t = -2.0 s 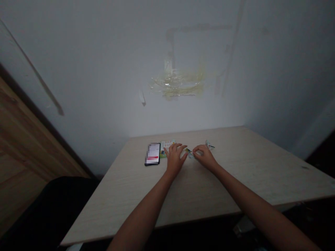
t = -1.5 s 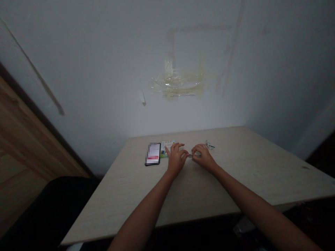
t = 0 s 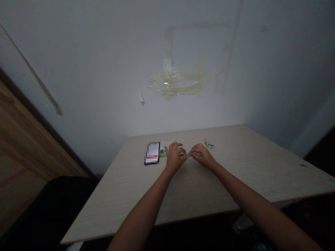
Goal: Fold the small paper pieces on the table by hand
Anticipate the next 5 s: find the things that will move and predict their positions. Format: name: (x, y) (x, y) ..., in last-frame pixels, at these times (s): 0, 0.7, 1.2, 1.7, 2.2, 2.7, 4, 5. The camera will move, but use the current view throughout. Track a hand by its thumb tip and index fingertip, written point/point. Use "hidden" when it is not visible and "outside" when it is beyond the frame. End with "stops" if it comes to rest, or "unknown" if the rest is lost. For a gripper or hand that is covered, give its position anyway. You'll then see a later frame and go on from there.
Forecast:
left hand: (185, 155)/(186, 155) (180, 152)/(181, 152) (186, 153)/(188, 150) (187, 153)/(189, 151) (189, 155)/(189, 153) (189, 156)/(189, 150) (187, 156)/(188, 148) (186, 155)/(187, 153)
right hand: (190, 154)/(189, 155) (192, 151)/(192, 152) (191, 150)/(190, 150) (190, 153)/(188, 152) (190, 153)/(189, 151) (189, 154)/(188, 150) (192, 153)/(189, 151) (194, 152)/(191, 148)

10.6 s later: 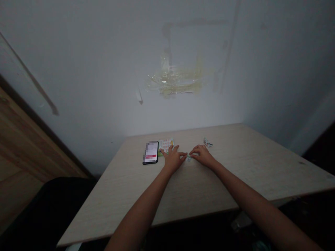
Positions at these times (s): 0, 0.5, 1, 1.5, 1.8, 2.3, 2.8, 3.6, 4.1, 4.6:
left hand: (187, 157)/(187, 154) (189, 155)/(187, 155) (188, 155)/(187, 155) (188, 155)/(187, 155) (188, 156)/(187, 155) (189, 160)/(187, 154) (191, 163)/(188, 155) (190, 161)/(188, 154) (190, 161)/(187, 154) (190, 159)/(187, 155)

